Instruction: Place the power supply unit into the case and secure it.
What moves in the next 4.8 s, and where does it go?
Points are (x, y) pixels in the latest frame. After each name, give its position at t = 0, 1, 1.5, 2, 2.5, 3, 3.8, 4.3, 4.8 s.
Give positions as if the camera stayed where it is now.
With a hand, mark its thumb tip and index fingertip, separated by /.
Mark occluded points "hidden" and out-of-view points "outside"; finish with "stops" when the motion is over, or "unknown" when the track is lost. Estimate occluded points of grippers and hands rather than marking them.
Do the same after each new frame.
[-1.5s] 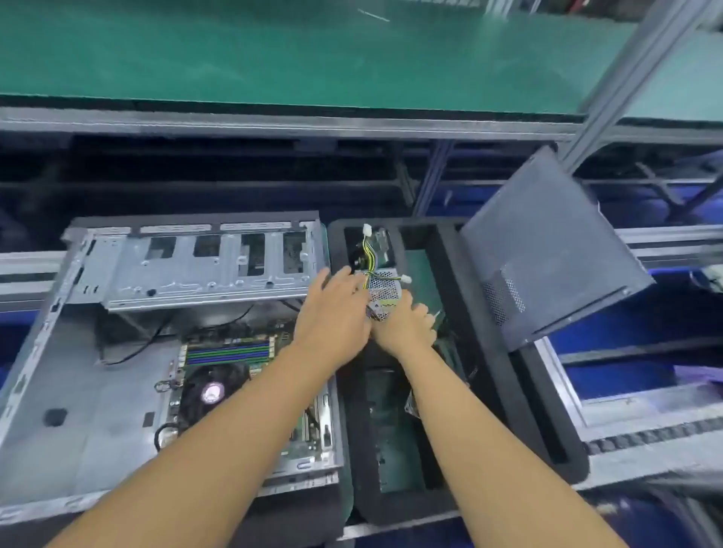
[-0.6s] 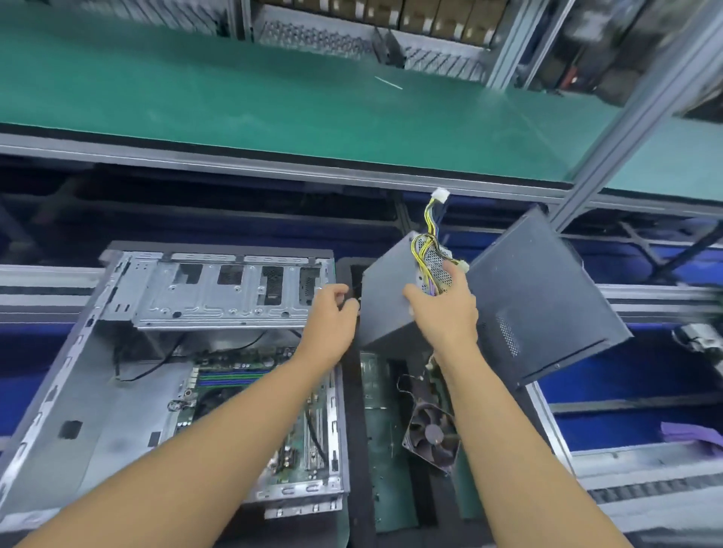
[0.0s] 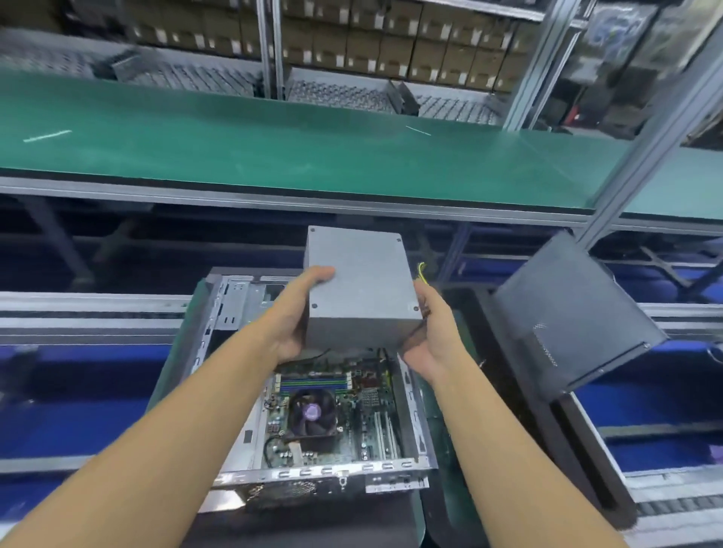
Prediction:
gray metal power supply unit: (360, 287) (286, 305) (296, 334) (286, 340) (253, 390) (237, 402) (229, 402) (218, 404) (220, 403)
left hand: (338, 275)/(342, 293) (287, 361)/(239, 294) (301, 391)/(288, 324) (222, 307)/(263, 323) (228, 350)/(231, 367) (218, 319)/(229, 312) (222, 363)/(228, 338) (211, 359)/(216, 335) (216, 361)/(215, 332)
right hand: (405, 284)/(394, 290) (324, 264)/(285, 283) (312, 308)/(313, 322) (311, 317)/(308, 315) (243, 375)/(281, 315) (220, 394)/(270, 341) (217, 451)/(236, 357) (222, 451)/(203, 344) (221, 448)/(206, 343)

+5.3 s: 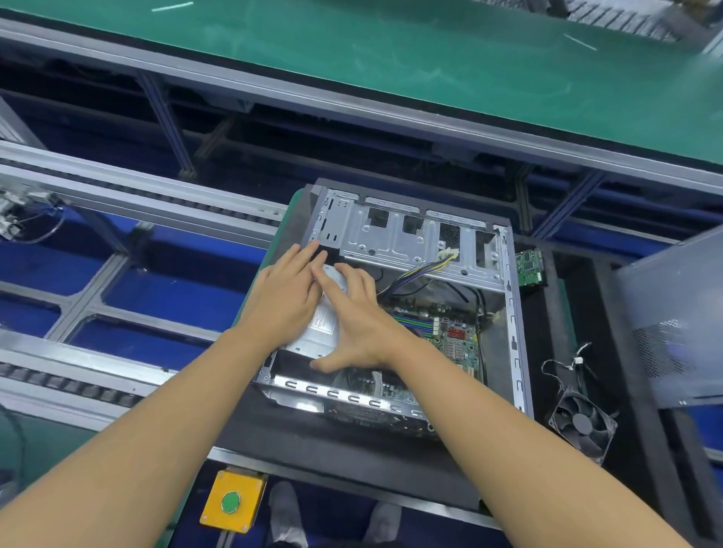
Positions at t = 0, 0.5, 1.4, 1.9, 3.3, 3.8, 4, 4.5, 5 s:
gray metal power supply unit: (320, 320) (315, 312) (319, 311) (326, 305) (335, 310) (318, 305) (320, 306) (330, 310) (326, 323)
left hand: (319, 274)/(323, 247) (325, 280)/(304, 256) (315, 292)/(304, 264) (321, 286)/(312, 251) (320, 290)/(319, 253) (315, 298)/(305, 293) (318, 297)/(312, 291) (330, 300)/(339, 261) (312, 366)/(350, 269)
right hand: (312, 363)/(317, 262) (316, 358)/(315, 263) (305, 350)/(326, 267) (311, 309)/(345, 287) (327, 322)/(361, 273) (301, 316)/(345, 283) (306, 319)/(350, 283) (316, 319)/(344, 292) (311, 300)/(340, 276)

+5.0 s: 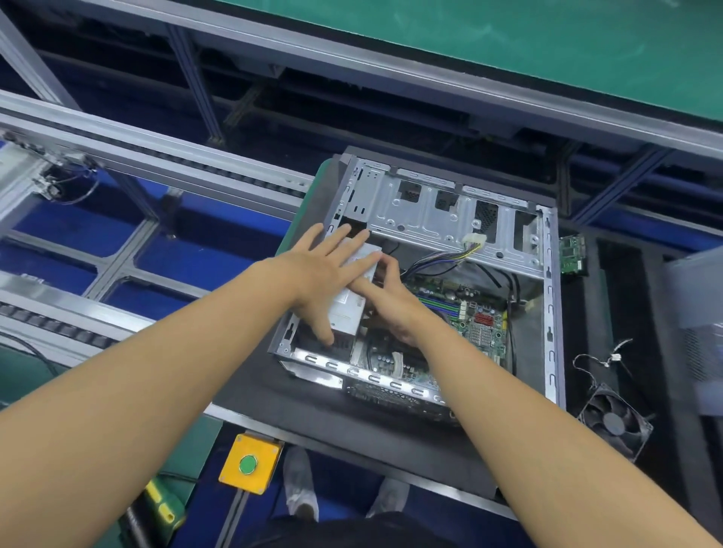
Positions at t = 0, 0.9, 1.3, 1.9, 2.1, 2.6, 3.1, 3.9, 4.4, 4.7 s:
gray metal power supply unit: (349, 299) (338, 321) (336, 314) (333, 321) (332, 327) (327, 323) (324, 320) (333, 319) (332, 322) (334, 309)
left hand: (332, 342)/(377, 245) (311, 380)/(356, 268) (298, 360)/(358, 289) (308, 369)/(363, 314) (320, 395)/(360, 304) (330, 389)/(312, 271) (329, 371)/(254, 288) (262, 352)/(292, 368) (262, 348)/(311, 351) (261, 352)/(292, 357)
right hand: (335, 275)/(365, 251) (331, 286)/(341, 271) (328, 289)/(337, 283) (340, 272)/(336, 288) (336, 273)/(333, 289) (332, 274)/(328, 297) (333, 267)/(329, 295) (335, 268)/(333, 296) (336, 273)/(332, 295) (343, 258)/(346, 281)

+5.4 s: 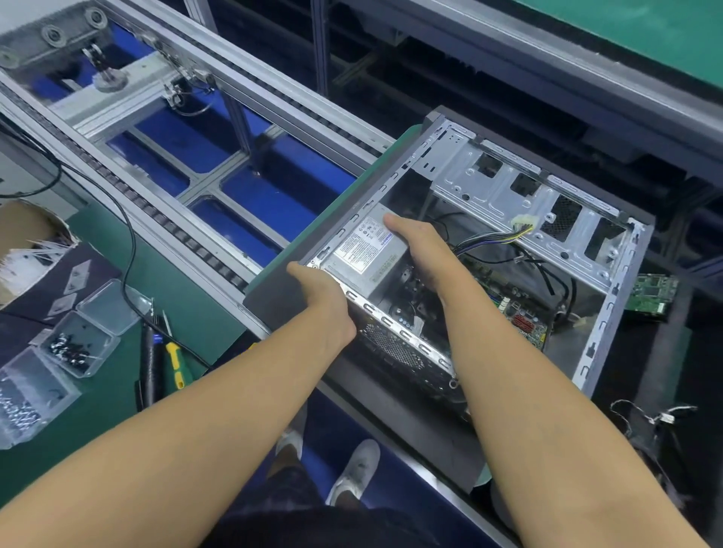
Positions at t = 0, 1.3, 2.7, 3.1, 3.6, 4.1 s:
black corded electric screwdriver: (150, 364) (150, 364) (140, 378) (96, 365) (79, 353) (89, 350)
left hand: (295, 259)/(315, 286) (314, 263)/(343, 261) (167, 351)/(145, 354) (121, 345)/(124, 347) (14, 405)/(32, 401) (31, 406)/(41, 391)
right hand: (383, 218)/(371, 236) (383, 211)/(393, 231) (148, 339)/(145, 330) (80, 393)/(127, 346) (80, 370)/(105, 338) (96, 368)/(108, 332)

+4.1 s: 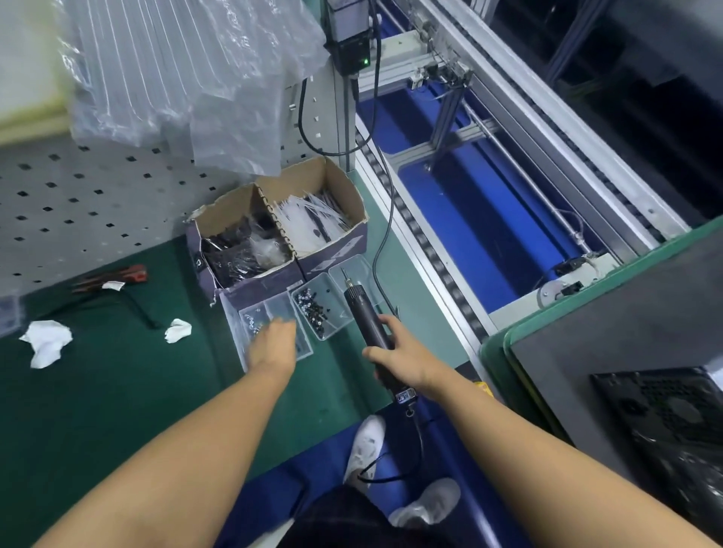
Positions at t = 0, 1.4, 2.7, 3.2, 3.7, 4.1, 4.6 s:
gray metal power supply unit: (676, 404) (676, 404) (676, 404) (676, 404) (676, 404) outside outside
black corded electric screwdriver: (377, 339) (531, 356) (637, 404) outside outside outside outside
left hand: (278, 348)/(286, 337) (494, 256)/(500, 247) (600, 275)/(606, 282) outside outside outside outside
right hand: (363, 351)/(372, 318) (488, 364)/(503, 314) (550, 389)/(595, 340) (643, 479)/outside (663, 523)/outside (628, 532)/outside (591, 526)/(713, 520)

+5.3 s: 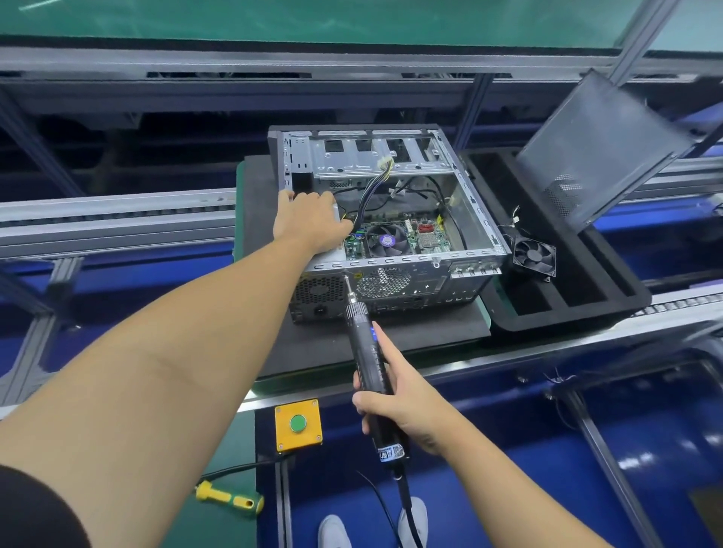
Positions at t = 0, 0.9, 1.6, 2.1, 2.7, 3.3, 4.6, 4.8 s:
gray metal power supply unit: (324, 255) (326, 255) (325, 254) (325, 254) (314, 230) (314, 230) (318, 235) (317, 236)
black corded electric screwdriver: (374, 379) (371, 379) (372, 377) (373, 385) (371, 359) (372, 364) (373, 375) (373, 376)
left hand: (341, 216)/(326, 214) (342, 216)/(327, 212) (342, 216)/(328, 209) (340, 207)/(339, 197) (353, 220)/(343, 250) (360, 256)/(352, 263) (345, 249)/(350, 233) (346, 250)/(350, 233)
right hand: (350, 397)/(368, 320) (348, 397)/(366, 319) (350, 396)/(366, 319) (353, 406)/(367, 325) (352, 383)/(366, 301) (349, 384)/(368, 302) (353, 396)/(369, 321) (350, 394)/(366, 319)

